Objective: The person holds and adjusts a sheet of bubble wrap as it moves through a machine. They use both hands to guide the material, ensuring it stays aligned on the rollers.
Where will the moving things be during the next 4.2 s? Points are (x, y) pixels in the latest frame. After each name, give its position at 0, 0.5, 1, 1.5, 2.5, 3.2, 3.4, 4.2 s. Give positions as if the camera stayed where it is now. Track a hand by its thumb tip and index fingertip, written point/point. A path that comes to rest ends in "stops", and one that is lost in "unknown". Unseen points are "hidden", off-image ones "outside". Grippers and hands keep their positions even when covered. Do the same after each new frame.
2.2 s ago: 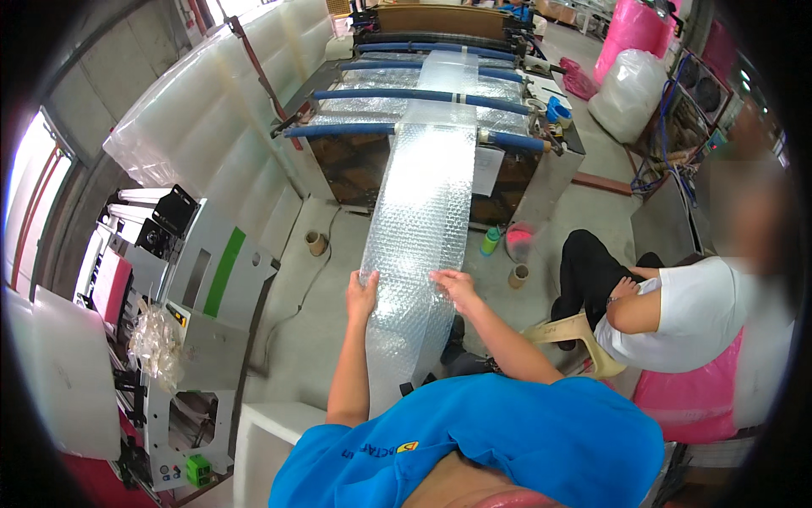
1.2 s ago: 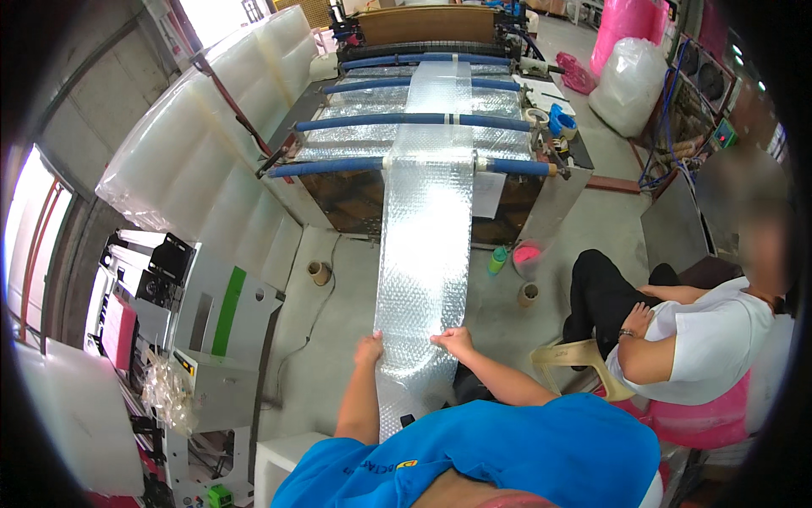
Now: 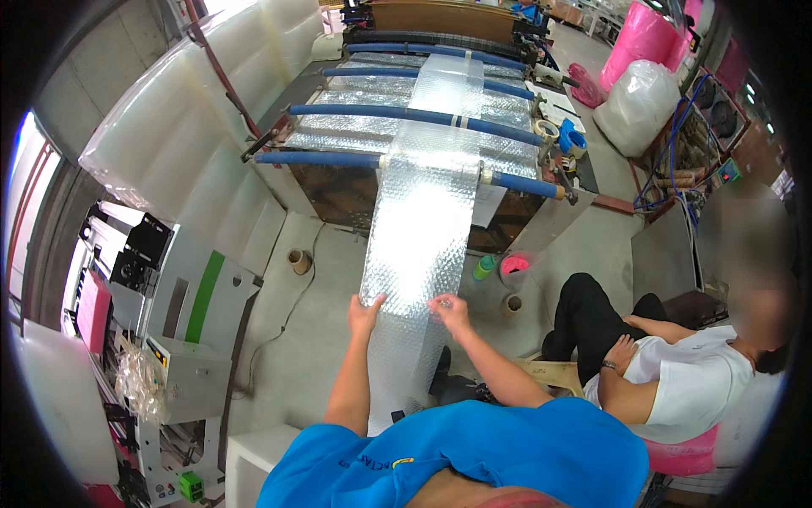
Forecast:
long clear bubble wrap sheet: (419, 241) (412, 275) (410, 289) (411, 263) (410, 209) (416, 237) (415, 247) (410, 267)
left hand: (384, 297)/(364, 298) (367, 339)/(351, 332) (356, 337)/(350, 334) (356, 337)/(345, 331) (368, 257)/(354, 258) (387, 325)/(361, 312) (380, 331)/(359, 320) (369, 332)/(354, 322)
right hand: (431, 304)/(434, 303) (434, 363)/(431, 369) (412, 368)/(413, 369) (406, 364)/(413, 367) (415, 283)/(420, 285) (412, 346)/(419, 347) (417, 344)/(426, 349) (415, 346)/(418, 345)

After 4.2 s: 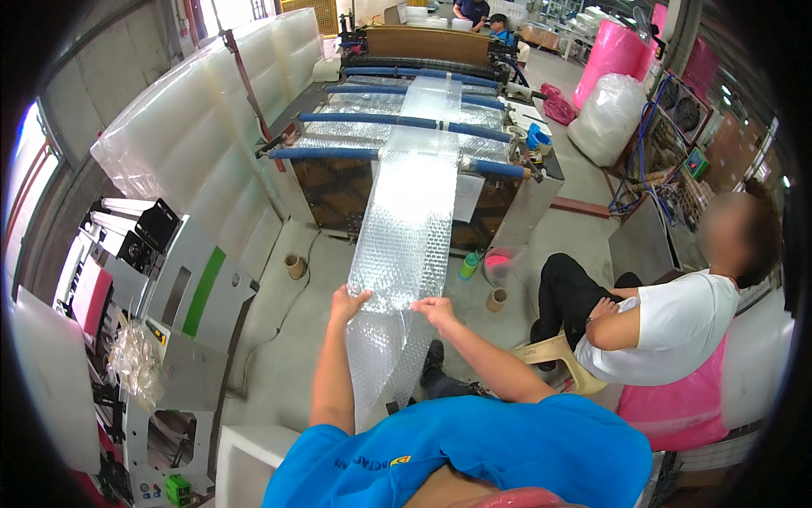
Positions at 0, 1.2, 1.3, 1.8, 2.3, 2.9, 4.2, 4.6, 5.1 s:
long clear bubble wrap sheet: (406, 235) (415, 200) (414, 197) (416, 194) (407, 224) (401, 238) (404, 199) (409, 186) (401, 210)
left hand: (370, 295)/(356, 289) (387, 242)/(370, 248) (388, 234)/(371, 239) (391, 224)/(377, 230) (381, 285)/(361, 284) (335, 259)/(333, 263) (372, 232)/(368, 247) (368, 231)/(358, 238) (368, 305)/(348, 299)
right hand: (413, 305)/(415, 306) (424, 250)/(427, 253) (426, 238)/(428, 242) (432, 228)/(432, 233) (412, 297)/(416, 300) (424, 272)/(417, 278) (418, 244)/(421, 248) (418, 227)/(424, 231) (400, 305)/(408, 308)

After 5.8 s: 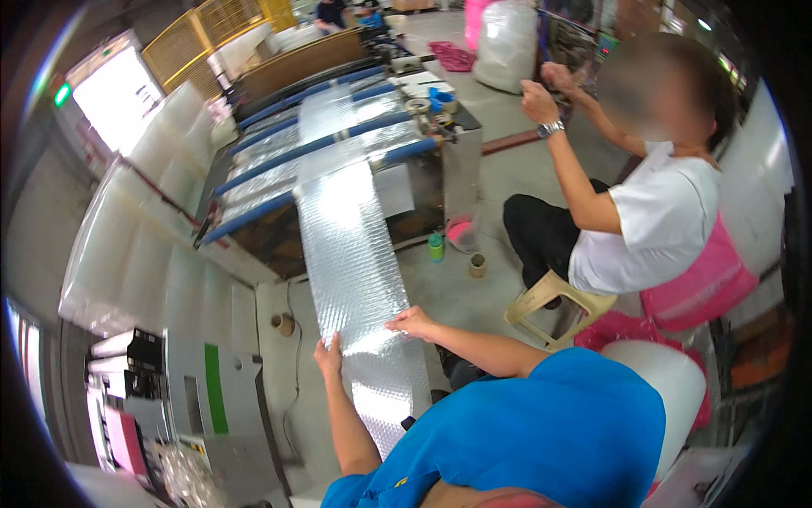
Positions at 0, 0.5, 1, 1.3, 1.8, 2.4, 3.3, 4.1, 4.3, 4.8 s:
long clear bubble wrap sheet: (348, 254) (345, 249) (336, 238) (333, 226) (341, 221) (352, 260) (352, 255) (351, 224) (345, 221) (349, 233)
left hand: (338, 333)/(331, 339) (340, 338)/(332, 344) (336, 320)/(334, 328) (322, 287)/(326, 302) (349, 299)/(339, 311) (341, 330)/(327, 339) (331, 330)/(334, 340) (339, 302)/(341, 313) (325, 279)/(329, 292) (353, 305)/(339, 313)
right hand: (386, 324)/(392, 328) (388, 331)/(398, 332) (383, 318)/(388, 318) (370, 279)/(375, 278) (372, 283)/(380, 278) (383, 301)/(392, 303) (391, 315)/(397, 316) (389, 286)/(395, 288) (376, 263)/(381, 264) (388, 313)/(392, 312)

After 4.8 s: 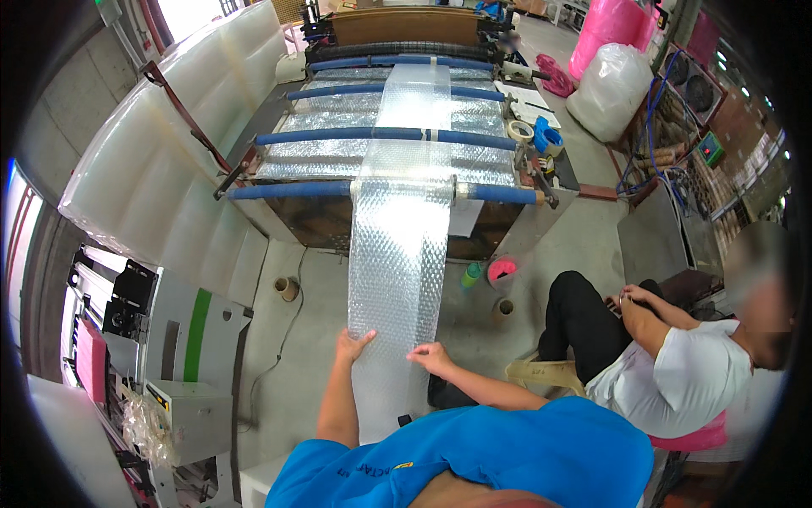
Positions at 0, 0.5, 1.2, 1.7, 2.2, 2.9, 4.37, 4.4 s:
long clear bubble wrap sheet: (398, 251) (393, 287) (392, 282) (395, 267) (400, 260) (400, 240) stops
left hand: (375, 333)/(356, 330) (347, 363)/(341, 364) (331, 359)/(336, 367) (346, 360)/(344, 364) (424, 364)/(422, 374) (463, 301)/(465, 312) (365, 278)/(358, 285) (365, 279)/(359, 286)
right hand: (409, 356)/(413, 354) (407, 374)/(411, 371) (403, 371)/(407, 372) (408, 366)/(411, 366) (415, 340)/(418, 342) (423, 268)/(426, 270) (423, 295)/(425, 297) (424, 295)/(426, 297)

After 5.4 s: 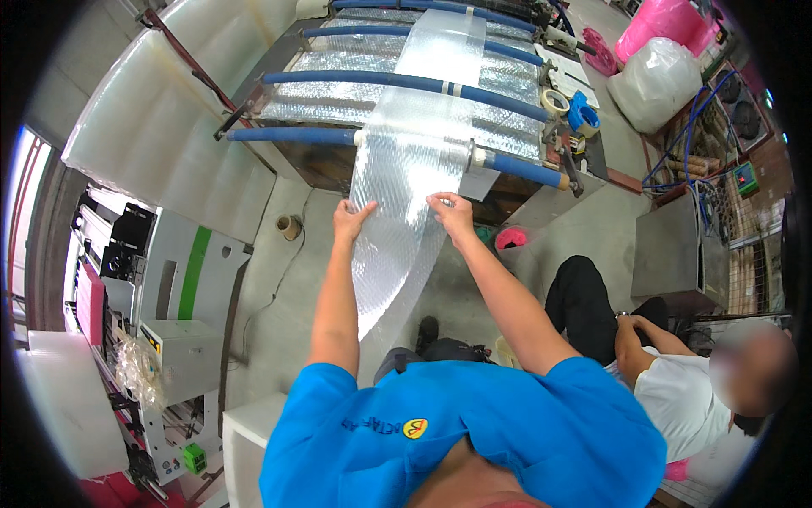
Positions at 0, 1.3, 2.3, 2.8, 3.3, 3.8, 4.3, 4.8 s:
long clear bubble wrap sheet: (409, 178) (394, 227) (403, 209) (401, 182) (407, 177) (397, 216) (386, 260) (382, 264)
left hand: (374, 205)/(355, 208) (345, 272)/(341, 268) (355, 301)/(344, 299) (353, 258)/(346, 269) (365, 206)/(356, 214) (362, 278)/(338, 270) (345, 303)/(326, 291) (325, 337)/(317, 334)
right hand: (431, 200)/(433, 202) (413, 276)/(414, 262) (402, 310)/(405, 310) (406, 265)/(408, 265) (425, 210)/(427, 210) (403, 301)/(407, 303) (396, 319)/(402, 306) (386, 338)/(389, 331)

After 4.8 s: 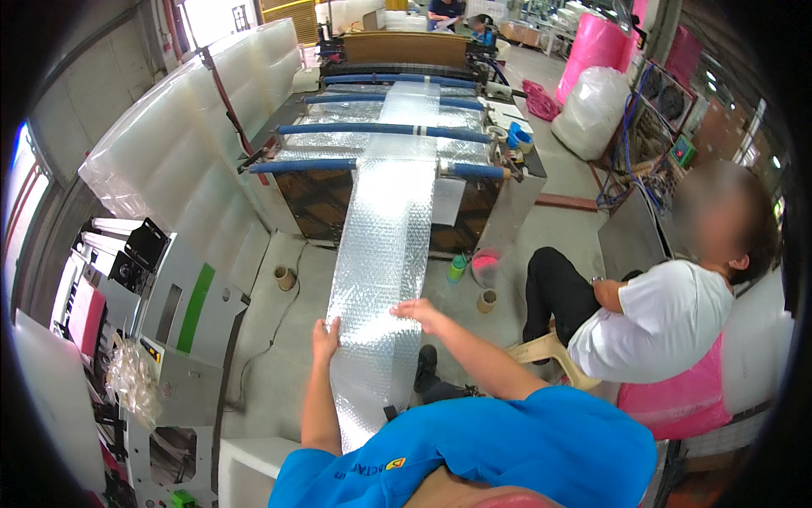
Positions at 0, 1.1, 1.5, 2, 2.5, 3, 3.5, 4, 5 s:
long clear bubble wrap sheet: (384, 248) (396, 218) (393, 207) (392, 233) (387, 247) (383, 250) (393, 237) (395, 216) (390, 237)
left hand: (337, 318)/(329, 322) (352, 276)/(350, 287) (352, 242)/(349, 256) (365, 307)/(347, 311) (351, 303)/(328, 291) (345, 318)/(336, 316) (357, 333)/(347, 340) (364, 291)/(357, 296) (353, 301)/(336, 306)
right hand: (393, 312)/(394, 310) (404, 271)/(411, 275) (405, 237)/(411, 242) (400, 317)/(401, 320) (397, 304)/(394, 315) (391, 321)/(396, 322) (399, 334)/(407, 337) (404, 288)/(409, 291) (398, 307)/(404, 310)

